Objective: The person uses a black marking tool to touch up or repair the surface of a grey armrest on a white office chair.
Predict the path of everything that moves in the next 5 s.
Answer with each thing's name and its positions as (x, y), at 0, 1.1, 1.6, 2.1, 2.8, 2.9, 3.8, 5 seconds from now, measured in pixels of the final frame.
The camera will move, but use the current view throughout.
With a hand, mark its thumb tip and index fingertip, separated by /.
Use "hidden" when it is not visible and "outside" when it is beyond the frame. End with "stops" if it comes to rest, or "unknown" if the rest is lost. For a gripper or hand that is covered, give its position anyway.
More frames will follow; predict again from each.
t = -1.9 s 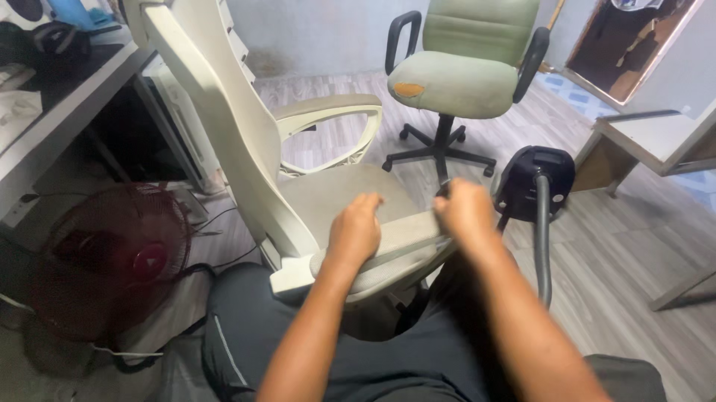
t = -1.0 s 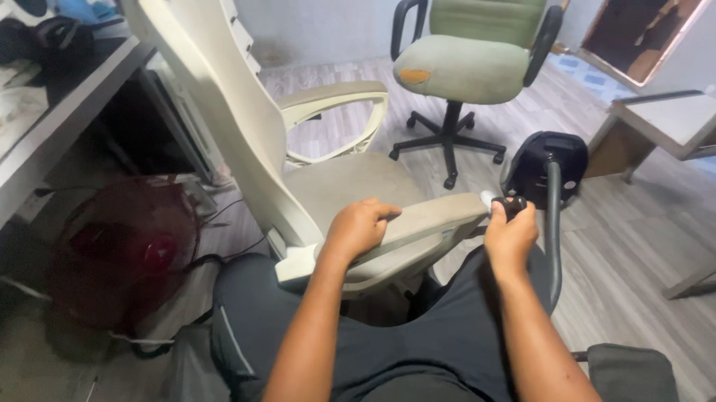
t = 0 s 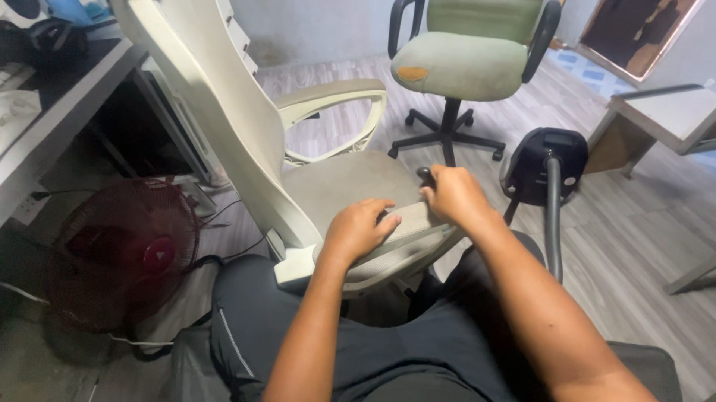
small black tool with white tip: (426, 179) (433, 200) (485, 186) (497, 194) (412, 199) (445, 187) (427, 187) (475, 195)
left hand: (398, 219)/(392, 207) (378, 208)/(378, 196) (400, 225)/(393, 214) (400, 227)/(394, 212) (396, 229)/(387, 212) (396, 230)/(387, 211) (400, 242)/(384, 197) (401, 244)/(391, 215)
right hand: (435, 194)/(439, 182) (430, 208)/(437, 199) (476, 188)/(486, 183) (480, 200)/(497, 194) (407, 208)/(419, 200) (436, 193)/(457, 186) (412, 196)/(424, 183) (465, 202)/(477, 189)

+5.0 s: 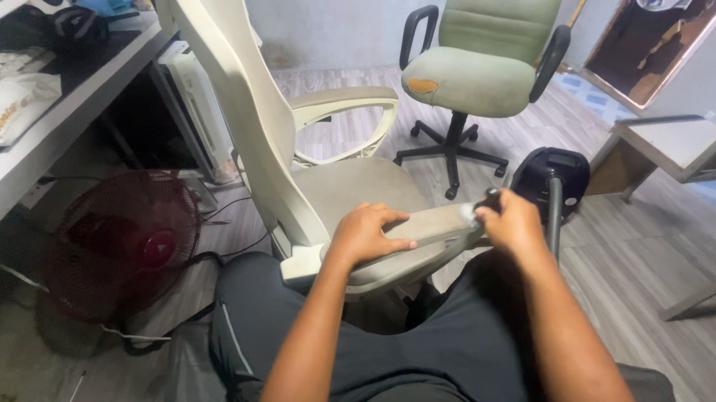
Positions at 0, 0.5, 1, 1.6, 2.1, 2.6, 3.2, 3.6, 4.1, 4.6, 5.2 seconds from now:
small black tool with white tip: (487, 204) (463, 201) (432, 209) (454, 194) (486, 190) (486, 187) (435, 195) (412, 205) (366, 209) (344, 224) (334, 255)
left hand: (413, 247)/(404, 218) (414, 244)/(406, 215) (415, 244)/(406, 214) (412, 247)/(400, 216) (411, 243)/(400, 214) (412, 243)/(399, 212) (410, 228)/(398, 195) (416, 229)/(413, 184) (371, 222)/(370, 193) (344, 233)/(344, 214) (340, 257)/(336, 237)
right hand: (477, 210)/(489, 198) (460, 207)/(472, 200) (429, 218)/(434, 203) (449, 201)/(462, 193) (471, 196)/(482, 186) (473, 195)/(482, 184) (430, 207)/(436, 193) (410, 220)/(411, 224) (421, 198)/(423, 198) (423, 201)/(428, 208) (424, 200)/(429, 206)

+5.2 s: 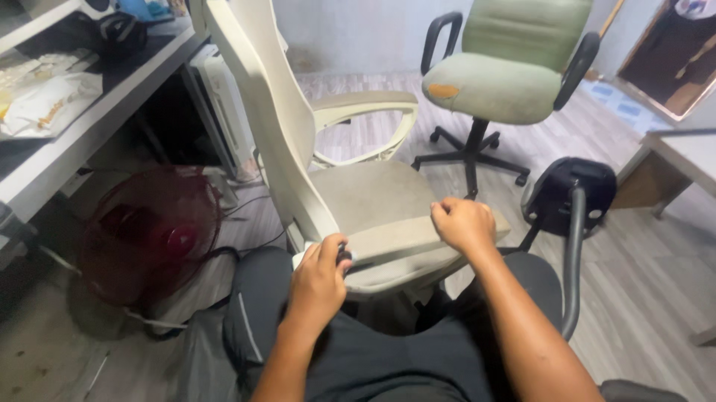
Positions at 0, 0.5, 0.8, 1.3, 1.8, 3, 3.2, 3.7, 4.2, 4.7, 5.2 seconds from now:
small black tool with white tip: (342, 256) (340, 241) (349, 252) (345, 233) (353, 219) (334, 238) (351, 251) (364, 254) (364, 255) hidden hidden
left hand: (348, 258)/(344, 237) (345, 246)/(339, 228) (351, 257)/(348, 236) (349, 242)/(346, 222) (358, 228)/(352, 208) (344, 248)/(342, 228) (348, 254)/(347, 238) (359, 257)/(366, 239) (354, 256)/(367, 238) (421, 253)/(438, 239) (410, 230)/(424, 211)

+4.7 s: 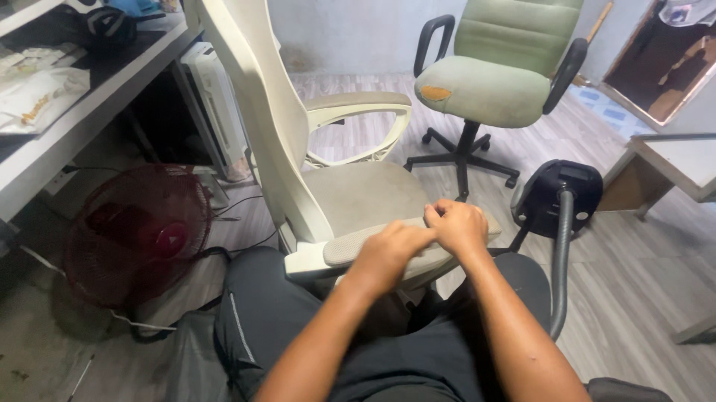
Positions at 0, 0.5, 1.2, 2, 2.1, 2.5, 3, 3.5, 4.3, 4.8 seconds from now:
small black tool with white tip: hidden hidden hidden hidden hidden hidden (411, 210) (462, 234) (375, 258) (463, 236)
left hand: (415, 252)/(432, 238) (403, 230)/(418, 211) (412, 223)/(416, 203) (353, 239)/(355, 217) (390, 231)/(397, 207) (348, 236)/(352, 211) (365, 227)/(365, 210) (376, 230)/(376, 228) (376, 230)/(377, 226) (377, 236)/(375, 227)
right hand: (427, 207)/(433, 211) (428, 206)/(432, 211) (430, 206)/(433, 211) (430, 205)/(434, 211) (427, 206)/(432, 210) (425, 202)/(427, 202) (400, 211)/(410, 214) (445, 225)/(455, 226) (367, 267)/(377, 260) (453, 231)/(463, 232)

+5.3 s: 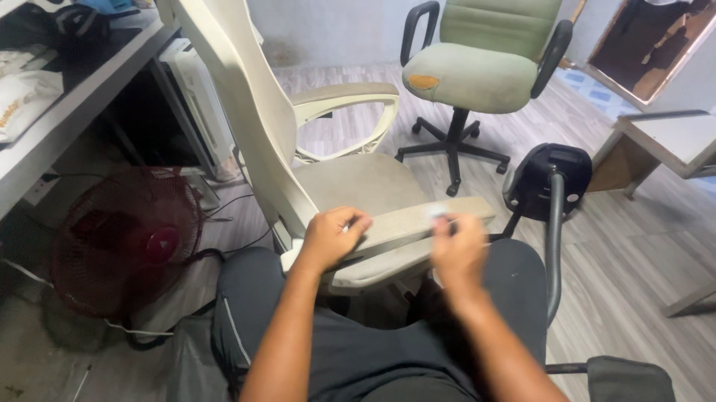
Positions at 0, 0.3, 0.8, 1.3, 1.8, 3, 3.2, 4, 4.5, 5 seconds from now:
small black tool with white tip: (446, 223) (405, 209) (365, 192) (346, 196) (436, 182) (485, 218) (497, 215) (456, 196) (456, 187) (480, 180)
left hand: (367, 221)/(364, 219) (372, 225)/(366, 220) (356, 218)/(354, 200) (320, 224)/(316, 211) (351, 229)/(359, 220) (392, 219)/(397, 219) (392, 220)/(394, 219) (382, 217)/(388, 214) (372, 216)/(381, 214) (356, 211)/(365, 204)
right hand: (439, 220)/(449, 218) (410, 214)/(410, 209) (365, 208)/(378, 204) (339, 220)/(350, 213) (424, 192)/(439, 190) (475, 217)/(488, 220) (488, 208)/(500, 212) (447, 200)/(458, 200) (444, 191)/(461, 184) (460, 188)/(480, 183)

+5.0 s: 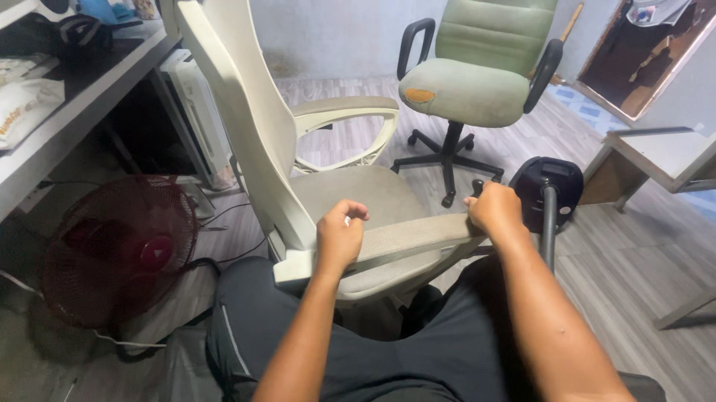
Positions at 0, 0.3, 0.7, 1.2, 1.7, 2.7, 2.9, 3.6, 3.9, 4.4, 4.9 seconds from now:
small black tool with white tip: (477, 190) (427, 209) (451, 204) (443, 198) (431, 195) (505, 237) (433, 244) (436, 232) (476, 195) (453, 198) (426, 199)
left hand: (354, 220)/(363, 212) (361, 222)/(373, 216) (368, 225)/(379, 220) (371, 227)/(384, 223) (371, 227)/(382, 222) (410, 254)/(398, 224) (408, 255)/(397, 225) (400, 255)/(395, 225) (405, 250)/(394, 223) (406, 253)/(395, 226) (394, 244)/(372, 197)
right hand: (457, 198)/(476, 192) (427, 215)/(438, 208) (443, 210)/(459, 207) (437, 204)/(451, 201) (420, 206)/(432, 197) (493, 226)/(500, 229) (432, 245)/(443, 239) (430, 235)/(438, 229) (474, 203)/(479, 199) (453, 203)/(460, 203) (420, 211)/(431, 201)

